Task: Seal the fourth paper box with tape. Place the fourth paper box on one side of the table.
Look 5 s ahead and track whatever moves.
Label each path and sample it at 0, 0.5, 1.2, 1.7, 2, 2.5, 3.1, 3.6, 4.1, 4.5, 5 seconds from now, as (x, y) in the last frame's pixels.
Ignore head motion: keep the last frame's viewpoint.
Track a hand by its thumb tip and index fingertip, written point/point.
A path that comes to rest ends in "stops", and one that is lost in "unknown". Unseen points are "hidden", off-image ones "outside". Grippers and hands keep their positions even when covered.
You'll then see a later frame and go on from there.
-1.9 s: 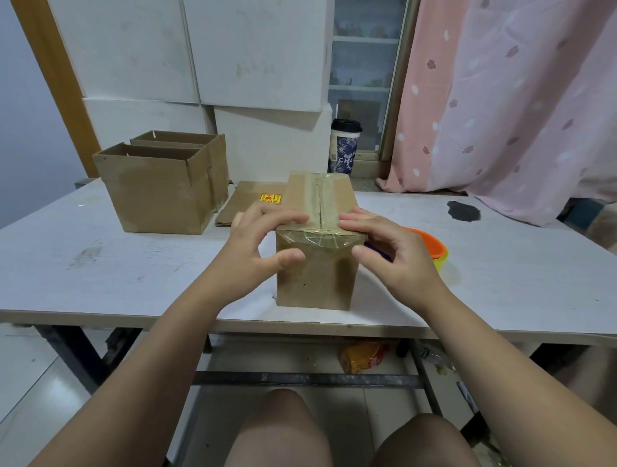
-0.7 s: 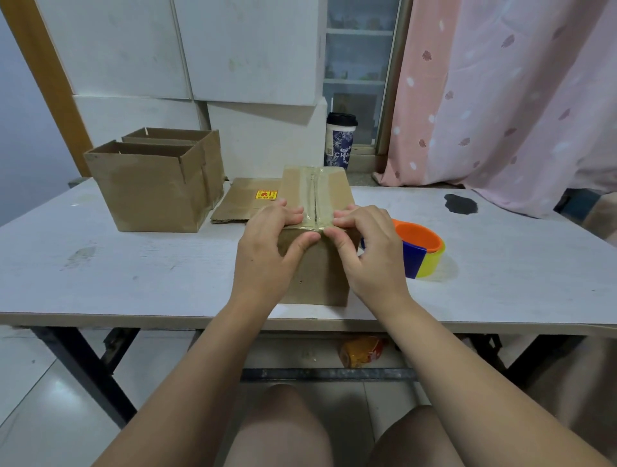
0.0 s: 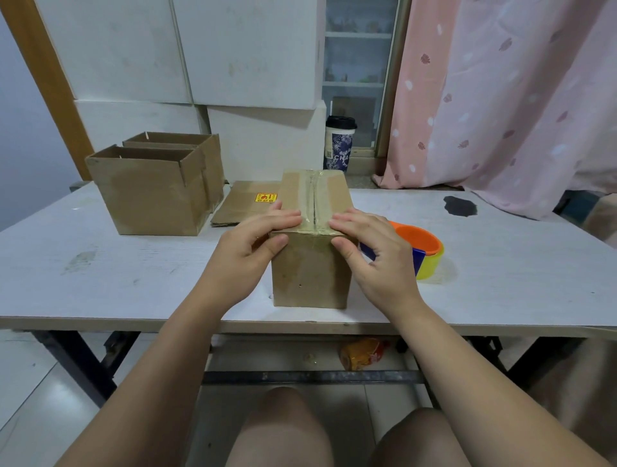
plain brown cardboard box: (312, 242) (313, 241) (311, 244) (283, 257) (281, 260) (277, 217) (285, 195) (283, 231) (275, 250) (273, 249) (279, 251)
left hand: (282, 236)/(300, 216) (280, 236)/(299, 213) (295, 236)/(296, 200) (239, 179)/(249, 172) (219, 185)/(232, 175) (194, 154)/(212, 149) (142, 176)/(186, 191) (164, 208)/(193, 182) (125, 185)/(176, 198) (193, 163)/(208, 174) (273, 235)/(246, 221)
right hand: (334, 235)/(329, 218) (346, 232)/(331, 219) (342, 222)/(332, 223) (345, 223)/(327, 214) (340, 206)/(342, 206) (336, 191)/(350, 175) (335, 229)/(377, 164) (322, 224)/(339, 193) (300, 253)/(298, 231) (304, 257)/(307, 216) (309, 260)/(328, 191)

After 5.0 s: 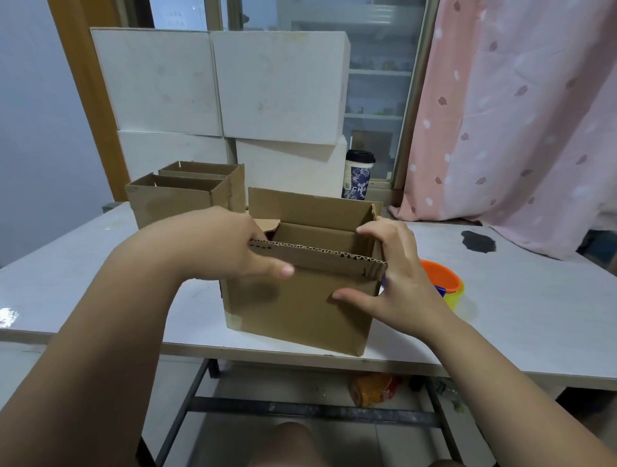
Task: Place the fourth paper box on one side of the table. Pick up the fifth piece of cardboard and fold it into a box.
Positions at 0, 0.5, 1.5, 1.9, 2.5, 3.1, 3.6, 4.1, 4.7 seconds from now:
plain brown cardboard box: (303, 283) (306, 275) (205, 259) (159, 243) (155, 234) (146, 234) stops
cardboard box with yellow fragile sticker: (313, 230) (313, 230) (313, 230) (313, 230) (313, 230) (313, 230) (305, 225) (308, 217) (326, 194)
left hand: (303, 271)/(273, 253) (269, 234)/(240, 220) (187, 273)/(116, 247) (151, 263)/(61, 235) (154, 262)/(87, 227) (299, 241)/(304, 242) (300, 237)/(301, 233) (288, 227)/(298, 223) (276, 225)/(302, 222)
right hand: (332, 294)/(353, 229) (346, 276)/(388, 235) (247, 300)/(278, 237) (200, 282)/(224, 219) (202, 272)/(222, 241) (317, 263)/(314, 250) (324, 260)/(325, 240) (330, 233)/(330, 234) (389, 205)/(386, 192)

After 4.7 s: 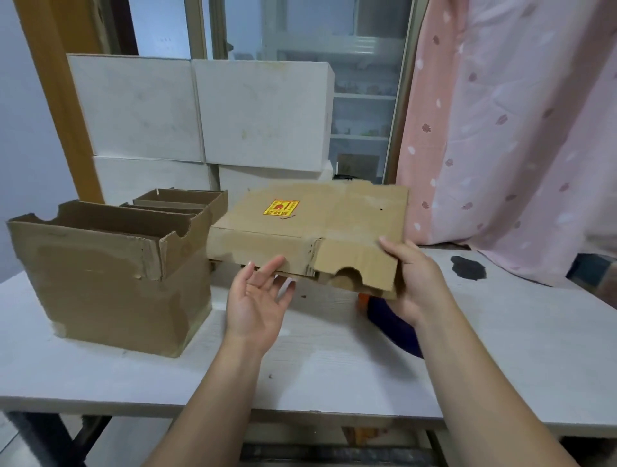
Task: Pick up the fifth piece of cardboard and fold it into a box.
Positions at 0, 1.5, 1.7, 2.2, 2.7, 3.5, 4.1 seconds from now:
cardboard box with yellow fragile sticker: (310, 227) (324, 256) (321, 274) (320, 280) (317, 297) (322, 296) (318, 305)
left hand: (257, 262)/(285, 257) (219, 243)/(204, 227) (245, 258)/(231, 240) (239, 277)/(230, 261) (243, 248)/(234, 213) (250, 245)/(235, 208) (251, 247)/(273, 220)
right hand: (376, 240)/(373, 226) (427, 301)/(418, 273) (413, 285)/(381, 263) (405, 287)/(400, 231) (390, 270)/(393, 223) (388, 254)/(407, 204) (380, 232)/(370, 247)

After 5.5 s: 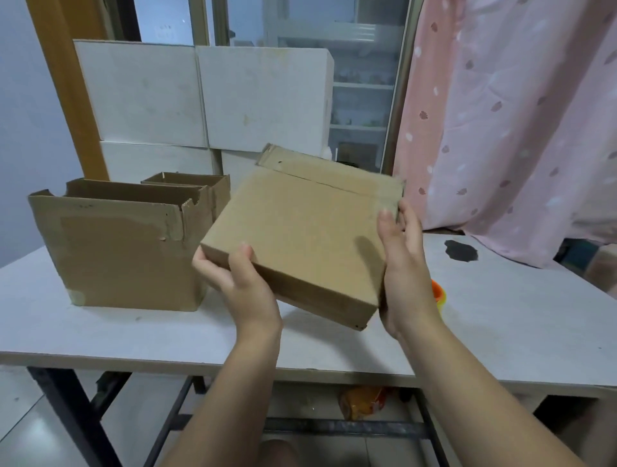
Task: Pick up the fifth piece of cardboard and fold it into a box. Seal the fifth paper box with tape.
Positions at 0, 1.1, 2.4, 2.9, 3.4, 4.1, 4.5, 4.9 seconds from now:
cardboard box with yellow fragile sticker: (305, 236) (306, 279) (308, 292) stops
orange and blue tape dispenser: (439, 296) (439, 296) (439, 296) (439, 296) (416, 294) (419, 289) (420, 278) (436, 258)
left hand: (242, 247)/(215, 234) (214, 239)/(226, 219) (315, 244)/(307, 225) (353, 265)/(324, 240) stops
right hand: (379, 208)/(397, 189) (346, 299)/(363, 258) (355, 248)/(341, 248) (420, 275)/(401, 254) (422, 286)/(418, 286) (384, 273)/(409, 264) (395, 283)/(403, 264) (415, 268)/(427, 231)

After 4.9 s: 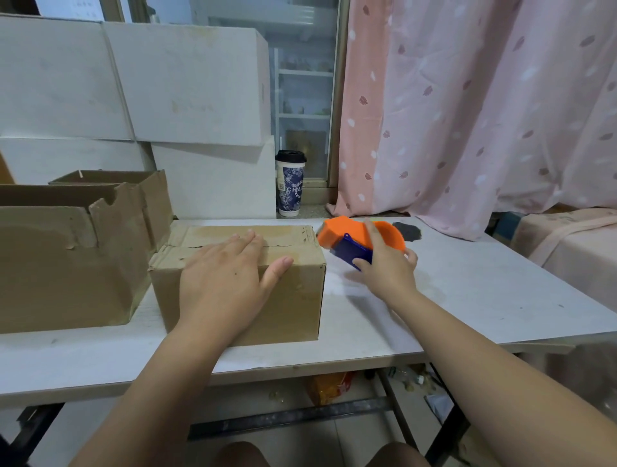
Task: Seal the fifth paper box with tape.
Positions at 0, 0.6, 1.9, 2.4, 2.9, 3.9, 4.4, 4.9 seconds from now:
cardboard box with yellow fragile sticker: (245, 285) (242, 284) (236, 286) (203, 282) stops
orange and blue tape dispenser: (361, 242) (350, 179) (140, 160) (185, 180) (154, 178) (123, 160) (81, 152) (136, 168)
left hand: (288, 254)/(263, 231) (287, 254)/(265, 234) (208, 217)/(225, 187) (231, 193)/(212, 161) (140, 170)/(162, 181) (150, 214)/(165, 218) (163, 219)/(180, 224) (153, 231)/(168, 244)
right hand: (360, 252)/(368, 215) (375, 214)/(376, 166) (296, 174)/(269, 174) (241, 187)/(242, 162) (280, 218)/(259, 167) (290, 206)/(279, 156) (283, 195)/(296, 158) (302, 198)/(312, 174)

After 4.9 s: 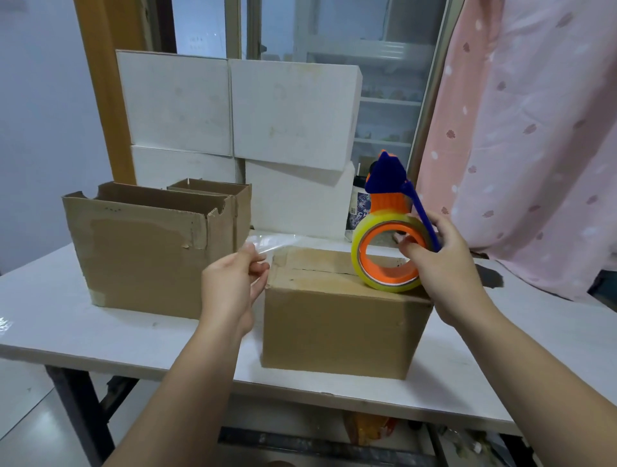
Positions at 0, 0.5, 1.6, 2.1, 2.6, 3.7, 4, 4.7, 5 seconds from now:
cardboard box with yellow fragile sticker: (341, 314) (341, 314) (341, 318) (347, 320) (357, 316) (377, 324) (379, 327) stops
orange and blue tape dispenser: (391, 223) (398, 224) (403, 226) (404, 225) (392, 226) (439, 229) (450, 235) (479, 247) (484, 265)
left hand: (253, 243)/(263, 256) (249, 255)/(255, 255) (277, 272)/(269, 244) (327, 265)/(293, 225) (345, 278)/(307, 241) (358, 311)/(312, 245) stops
right hand: (394, 230)/(410, 208) (400, 229)/(410, 215) (402, 233)/(414, 222) (404, 235)/(418, 221) (419, 239)/(403, 193) (467, 240)/(445, 199) (474, 247)/(458, 207) (488, 275)/(484, 241) (493, 295)/(486, 260)

